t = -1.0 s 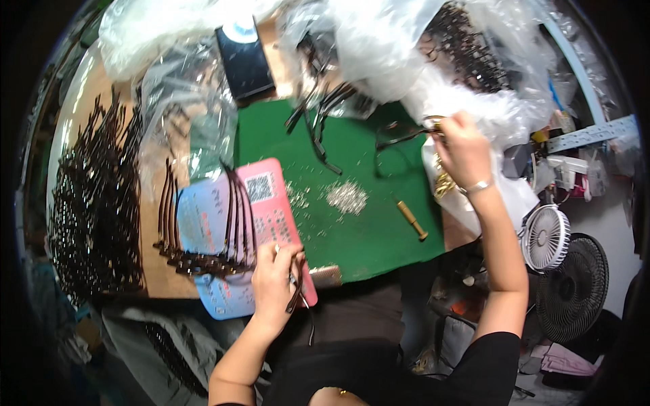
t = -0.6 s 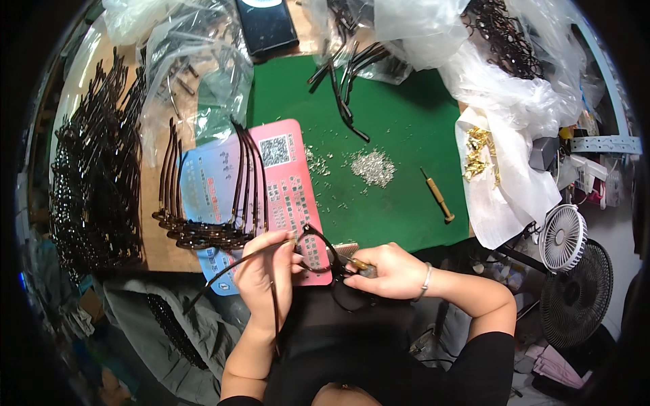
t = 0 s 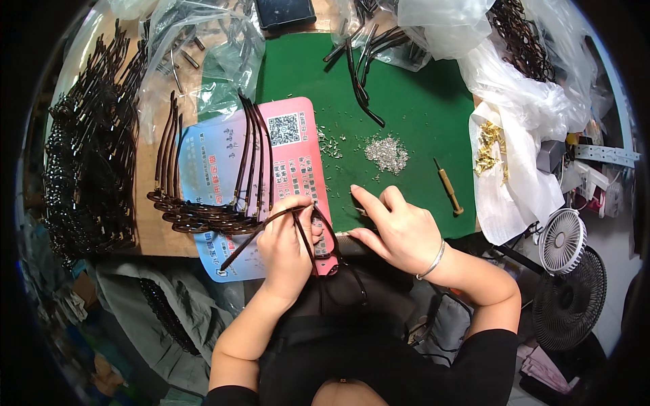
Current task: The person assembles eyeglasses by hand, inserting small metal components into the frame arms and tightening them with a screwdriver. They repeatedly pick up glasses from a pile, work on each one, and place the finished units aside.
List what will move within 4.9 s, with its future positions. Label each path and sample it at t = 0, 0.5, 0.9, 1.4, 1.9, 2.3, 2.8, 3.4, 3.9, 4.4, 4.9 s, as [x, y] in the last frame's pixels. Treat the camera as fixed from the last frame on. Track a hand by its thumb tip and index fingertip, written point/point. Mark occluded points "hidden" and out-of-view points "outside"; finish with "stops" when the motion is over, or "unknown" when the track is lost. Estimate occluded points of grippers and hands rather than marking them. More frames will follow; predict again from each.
dark eyeglass frame: [337, 260] [317, 269] [318, 268] [316, 268] [317, 267] [317, 267] [318, 264] [312, 201] [309, 203] [306, 202] [303, 196]
blue-capped screwdriver: [363, 211] [393, 204] [384, 206] [384, 210] [367, 210] [354, 211] [353, 208] [373, 200] [382, 202] stops
dark brown temple arm: [258, 231] [280, 255] [282, 254] [273, 232] [265, 225] [264, 219] [263, 215] [259, 163] [253, 160] [227, 155] [220, 142]
dark brown temple arm: [310, 254] [307, 261] [307, 268] [304, 270] [300, 269] [300, 266] [302, 265] [300, 265] [319, 302] [320, 296] [297, 319]
left hand: [308, 208]/[306, 200] [307, 217]/[314, 210] [306, 215]/[314, 209] [306, 212]/[314, 207] [310, 211]/[314, 208] [308, 209]/[311, 205] [309, 207]/[310, 202] [285, 199]/[285, 161] [328, 280]/[329, 272] [331, 267]/[330, 256] [326, 262]/[327, 253]
right hand: [358, 235]/[360, 190] [380, 218]/[368, 192] [377, 219]/[360, 194] [371, 232]/[348, 209] [351, 239]/[330, 218] [351, 226]/[335, 211] [349, 224]/[337, 208] [381, 223]/[372, 187] [374, 215]/[358, 192] stops

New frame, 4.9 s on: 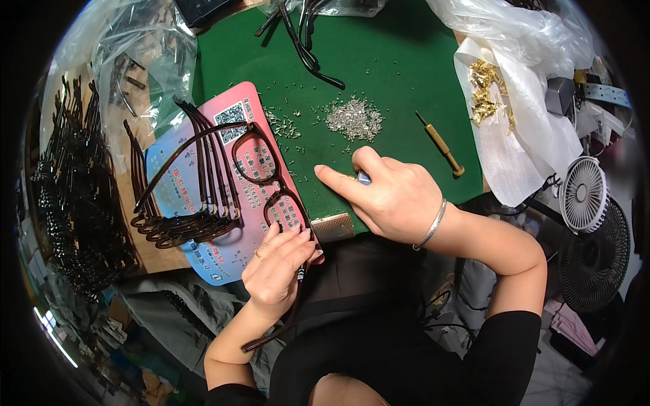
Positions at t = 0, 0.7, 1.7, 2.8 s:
dark eyeglass frame: [276, 185] [275, 182] [277, 183] [199, 367]
blue-capped screwdriver: [363, 178] [382, 193] [345, 226] [396, 146]
dark brown temple arm: [178, 153] [196, 150] [189, 146] hidden
dark brown temple arm: [289, 317] [279, 293] [282, 308] hidden
left hand: [314, 251]/[312, 242] [312, 245]/[309, 239] [302, 242]/[296, 241] [189, 373]/[184, 360]
right hand: [358, 196]/[327, 172] [366, 215]/[341, 198] [344, 247]/[320, 236] [396, 160]/[392, 128]

